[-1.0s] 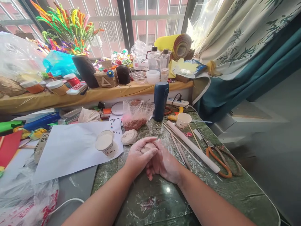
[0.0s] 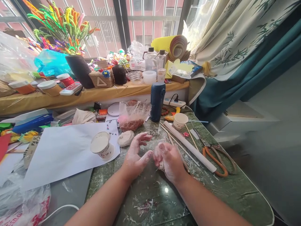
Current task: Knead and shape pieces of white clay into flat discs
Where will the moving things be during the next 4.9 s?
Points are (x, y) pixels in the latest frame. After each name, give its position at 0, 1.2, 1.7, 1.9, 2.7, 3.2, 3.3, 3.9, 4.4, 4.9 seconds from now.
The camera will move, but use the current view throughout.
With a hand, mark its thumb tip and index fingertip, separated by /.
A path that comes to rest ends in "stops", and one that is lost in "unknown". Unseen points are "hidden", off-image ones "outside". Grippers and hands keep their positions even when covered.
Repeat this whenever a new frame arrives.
small kneaded lump of white clay: (161, 163) (151, 146) (151, 152) (151, 155) (151, 163) (150, 162) (148, 150) (154, 148) (154, 156) (158, 156)
left hand: (152, 152)/(147, 135) (142, 141)/(148, 133) (131, 134)/(136, 138) (132, 134)/(137, 139) (134, 134)/(138, 139) (132, 136)/(136, 139) (132, 136)/(136, 139) (139, 138)/(141, 141) (144, 144)/(148, 143) (134, 133)/(134, 145)
right hand: (160, 142)/(160, 160) (151, 145)/(150, 140) (139, 160)/(136, 156) (142, 161)/(138, 150) (151, 167)/(147, 160) (144, 160)/(143, 155) (144, 158)/(143, 153) (160, 133)/(154, 140) (156, 134)/(153, 150) (150, 140)/(135, 147)

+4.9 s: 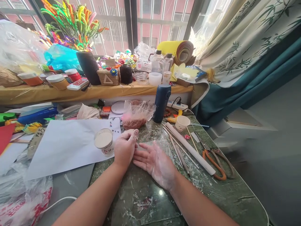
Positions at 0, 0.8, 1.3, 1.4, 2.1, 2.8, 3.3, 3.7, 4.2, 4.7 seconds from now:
small kneaded lump of white clay: (160, 155) (166, 156) (139, 140) (141, 142) (164, 159) (162, 158) (161, 156) (163, 152) (142, 143) (147, 150)
left hand: (138, 131)/(137, 143) (146, 141)/(149, 137) (145, 138)/(146, 133) (141, 134)/(144, 132) (147, 142)/(150, 135) (154, 151)/(157, 137) (146, 141)/(149, 134) (147, 143)/(151, 139) (149, 140)/(149, 136) (154, 153)/(153, 137)
right hand: (154, 139)/(138, 144) (163, 135)/(167, 149) (161, 135)/(144, 137) (159, 135)/(147, 137) (162, 135)/(165, 153) (158, 140)/(149, 138) (163, 135)/(159, 148) (165, 136)/(163, 146) (160, 139)/(157, 136) (146, 146)/(145, 150)

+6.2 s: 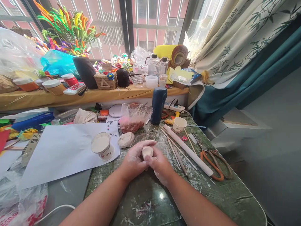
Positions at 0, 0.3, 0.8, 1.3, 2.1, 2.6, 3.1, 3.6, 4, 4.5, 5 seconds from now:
small kneaded lump of white clay: (148, 153) (146, 155) (145, 157) (145, 155) (142, 158) (144, 160) (140, 153) (144, 152) (142, 156) (138, 151) (141, 156)
left hand: (152, 159)/(155, 144) (150, 158)/(156, 147) (150, 161)/(154, 144) (151, 160)/(155, 152) (155, 156)/(154, 155) (157, 155)/(154, 159) (151, 149)/(149, 153) (152, 149)/(152, 152) (151, 152)/(149, 156) (149, 147)/(149, 144) (149, 153)/(148, 158)
right hand: (144, 156)/(140, 152) (146, 150)/(149, 163) (143, 154)/(148, 163) (147, 151)/(143, 163) (143, 154)/(138, 150) (145, 152)/(136, 152) (142, 154)/(140, 144) (140, 153)/(139, 148) (143, 152)/(139, 151) (151, 144)/(145, 150) (148, 147)/(143, 147)

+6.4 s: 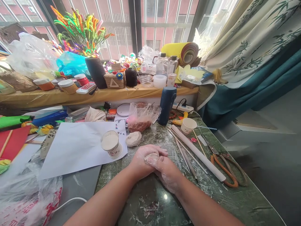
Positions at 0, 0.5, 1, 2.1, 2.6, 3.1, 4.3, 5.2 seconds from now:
small kneaded lump of white clay: (151, 159) (153, 157) (153, 159) (152, 159) (150, 156) (152, 154) (153, 155) (141, 143)
left hand: (165, 160)/(166, 160) (162, 156)/(163, 158) (160, 158)/(165, 154) (160, 156)/(165, 155) (160, 151)/(163, 154) (160, 149)/(158, 156) (162, 151)/(160, 156) (143, 135)/(146, 136)
right hand: (148, 159)/(144, 154) (147, 159)/(143, 152) (154, 149)/(145, 151) (154, 150)/(147, 150) (153, 153)/(145, 154) (147, 158)/(142, 151) unknown

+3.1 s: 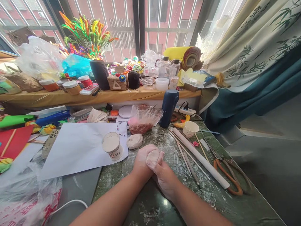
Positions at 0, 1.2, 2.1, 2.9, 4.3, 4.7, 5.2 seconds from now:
small kneaded lump of white clay: (153, 157) (154, 158) (142, 146) (145, 147) (151, 159) (150, 158) (151, 162)
left hand: (162, 153)/(160, 160) (164, 155)/(161, 160) (145, 138)/(148, 139) (159, 151)/(154, 148) (164, 155)/(160, 164) (167, 156)/(166, 166) (168, 157)/(168, 168)

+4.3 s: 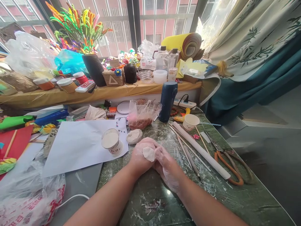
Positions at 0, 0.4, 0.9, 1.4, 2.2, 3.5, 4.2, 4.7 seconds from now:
small kneaded lump of white clay: (149, 154) (148, 153) (149, 157) (154, 160) (152, 160) (149, 150) (155, 158) (157, 163)
left hand: (162, 150)/(159, 158) (165, 150)/(165, 160) (166, 152)/(167, 162) (165, 153)/(167, 157) (163, 154)/(166, 154) (161, 145)/(161, 154) (165, 154)/(166, 159) (169, 158)/(169, 159)
right hand: (157, 149)/(148, 144) (153, 159)/(150, 138) (152, 157)/(151, 142) (156, 152)/(146, 146) (152, 150)/(146, 149) (150, 154)/(143, 150) unknown

